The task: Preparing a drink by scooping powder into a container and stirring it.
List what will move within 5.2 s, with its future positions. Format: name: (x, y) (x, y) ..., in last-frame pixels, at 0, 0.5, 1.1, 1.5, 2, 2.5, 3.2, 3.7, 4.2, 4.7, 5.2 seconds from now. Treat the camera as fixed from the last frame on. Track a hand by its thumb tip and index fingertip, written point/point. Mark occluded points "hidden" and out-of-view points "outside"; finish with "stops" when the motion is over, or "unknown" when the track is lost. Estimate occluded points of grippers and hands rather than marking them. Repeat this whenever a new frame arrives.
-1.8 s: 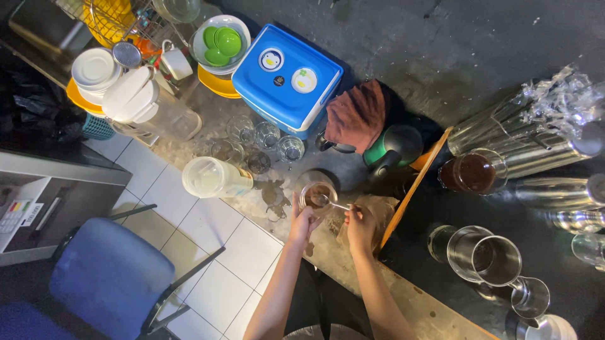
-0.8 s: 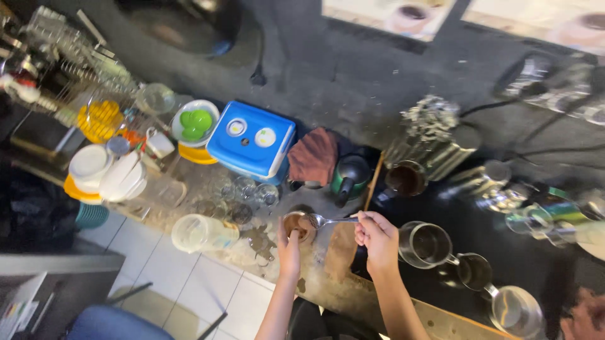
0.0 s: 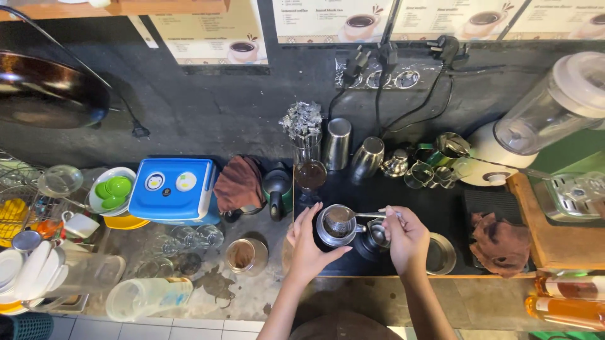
metal spoon: (363, 215) (359, 217) (358, 223) (360, 218) (305, 230) (232, 244) hidden hidden hidden hidden (256, 249)
left hand: (348, 249)/(316, 203) (354, 239)/(322, 200) (353, 238)/(323, 200) (351, 240)/(315, 199) (245, 262)/(226, 260) (235, 261)/(219, 257) (244, 269)/(226, 254) (250, 272)/(231, 254) (253, 273)/(235, 255) (255, 270)/(235, 255) (251, 267)/(229, 255)
right hand: (388, 210)/(383, 211) (377, 221)/(373, 215) (372, 229)/(365, 223) (380, 222)/(376, 218) (328, 230)/(321, 227) (237, 244)/(238, 241) (242, 253)/(239, 246) (248, 261)/(244, 256) (254, 258)/(255, 255) (257, 258)/(256, 262) (265, 243)/(263, 245)

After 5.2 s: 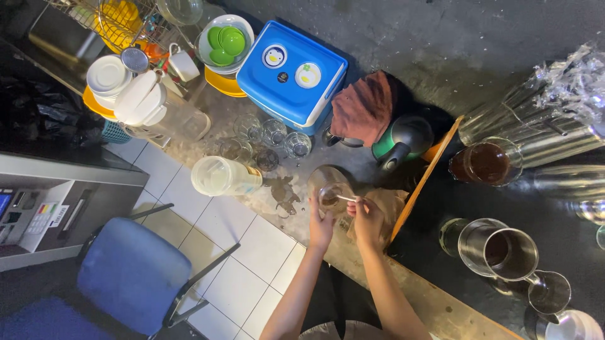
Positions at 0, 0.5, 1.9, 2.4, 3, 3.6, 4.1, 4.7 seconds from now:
metal spoon: (344, 198) (349, 192) (392, 200) (532, 251) (525, 267) (509, 269) (512, 274) (512, 274)
round metal jar lid: (571, 328) (571, 328) (571, 328) (571, 328) (571, 328) (571, 328) (571, 328) (565, 338)
left hand: (330, 212)/(313, 187) (321, 200)/(304, 182) (323, 204)/(325, 194) (476, 287)/(463, 241) (516, 329)/(527, 265) (529, 333)/(535, 272) outside outside
right hand: (357, 198)/(353, 198) (366, 195)/(361, 195) (452, 213)/(438, 211) outside outside/(587, 305) (583, 325)/(581, 301) outside outside

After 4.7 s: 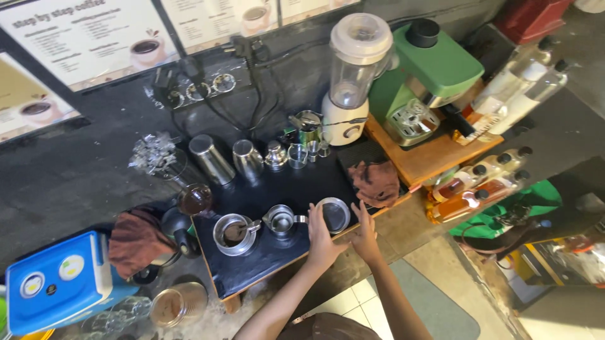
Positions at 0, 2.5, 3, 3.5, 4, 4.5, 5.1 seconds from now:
glass jar of brown powder: (178, 304) hidden (152, 315) (196, 290) (200, 286) (195, 290) (184, 296)
round metal jar lid: (333, 215) hidden hidden (185, 296) (182, 297) (177, 304) (168, 309)
left hand: (349, 243)/(319, 205) outside (88, 301)/(55, 314) (178, 303)/(159, 304) (175, 301)/(162, 299) (190, 299)/(160, 306) (191, 305)/(152, 312)

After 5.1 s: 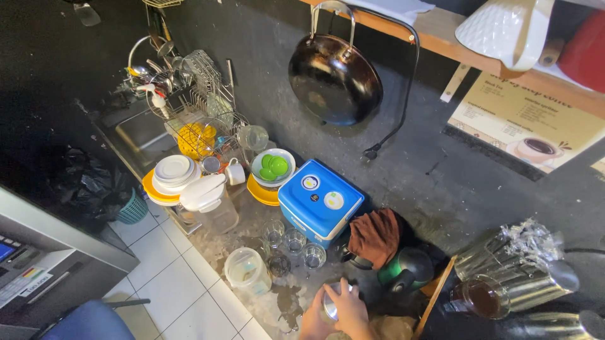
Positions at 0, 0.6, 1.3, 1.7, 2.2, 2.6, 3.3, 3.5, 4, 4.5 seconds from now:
glass jar of brown powder: (338, 301) (339, 297) (353, 307) stops
left hand: (344, 324)/(322, 285) (338, 323)/(320, 282) outside/(386, 307) outside outside outside outside outside stops
right hand: (339, 328)/(325, 285) (328, 318)/(326, 278) outside outside outside outside outside outside outside outside

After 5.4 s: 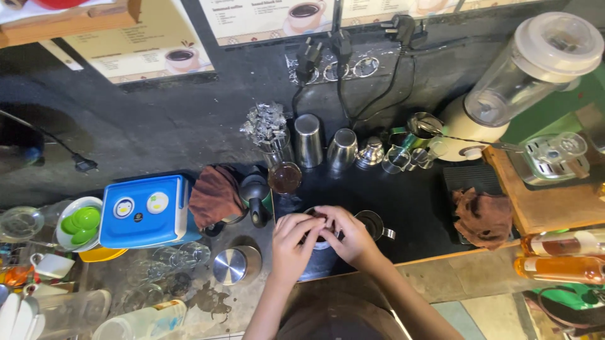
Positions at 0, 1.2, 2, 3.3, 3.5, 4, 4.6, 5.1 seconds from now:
metal spoon: hidden (311, 219) (314, 221) hidden hidden (326, 212) stops
small steel pitcher: (370, 225) (370, 211) (344, 211) (361, 207) stops
left hand: (321, 228)/(319, 220) (306, 224)/(302, 220) (300, 225)/(294, 223) (318, 229)/(316, 222) (326, 236)/(307, 214) (339, 239)/(316, 206) stops
right hand: (321, 232)/(320, 209) (384, 203)/(392, 217) (350, 201)/(369, 209) (332, 230)/(336, 206) (318, 224)/(313, 217) (325, 203)/(329, 208) (331, 212)/(328, 212) (333, 199)/(334, 206)

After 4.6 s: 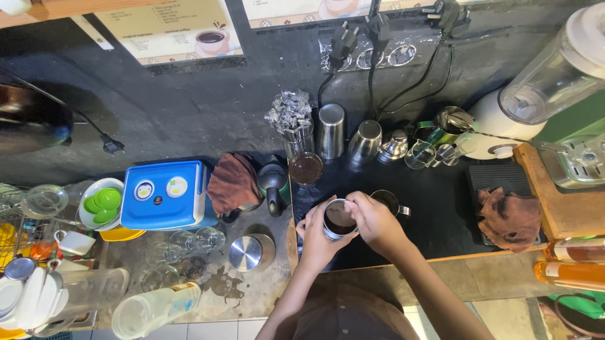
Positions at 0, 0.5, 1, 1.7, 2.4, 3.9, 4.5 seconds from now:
right hand: (350, 207)/(347, 207) (352, 193)/(352, 201) (347, 204)/(346, 209) (349, 202)/(349, 205) (345, 202)/(342, 202) (349, 200)/(347, 204) (342, 201)/(345, 204)

